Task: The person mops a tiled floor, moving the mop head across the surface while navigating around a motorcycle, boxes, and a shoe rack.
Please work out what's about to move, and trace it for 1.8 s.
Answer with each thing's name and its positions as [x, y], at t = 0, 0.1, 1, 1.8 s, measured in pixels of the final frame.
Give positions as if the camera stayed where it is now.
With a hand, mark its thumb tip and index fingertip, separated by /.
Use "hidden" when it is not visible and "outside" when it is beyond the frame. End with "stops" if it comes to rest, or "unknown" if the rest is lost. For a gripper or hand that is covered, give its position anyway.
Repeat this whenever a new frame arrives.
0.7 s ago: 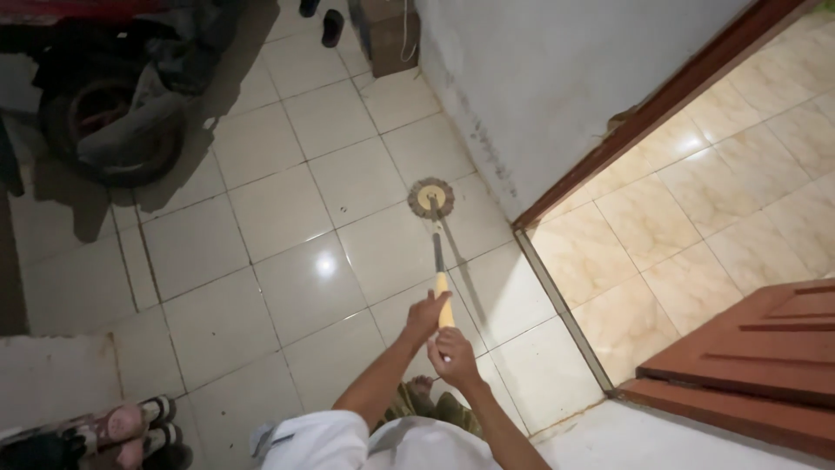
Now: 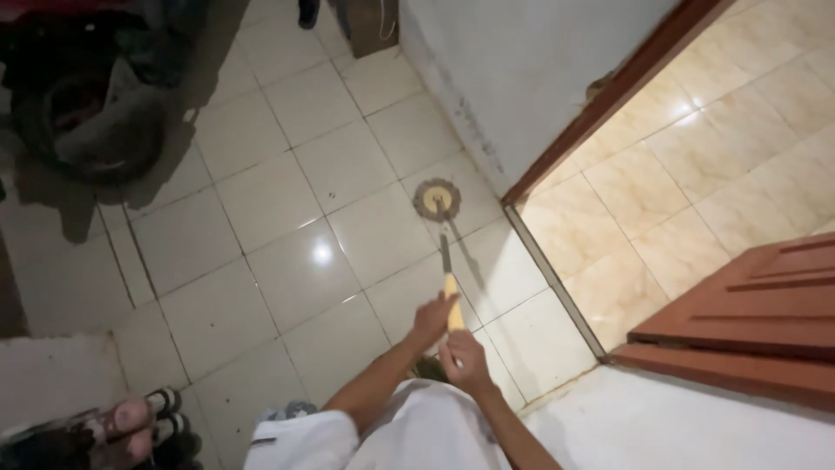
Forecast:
spin mop with yellow handle and round head: [445, 253] [442, 245] [455, 263] [456, 266]
left hand: [443, 314]/[458, 294] [436, 299]/[453, 279] [462, 325]/[470, 303] [461, 333]/[471, 307]
right hand: [441, 344]/[449, 356] [433, 329]/[441, 340] [459, 348]/[466, 359] [457, 351]/[465, 364]

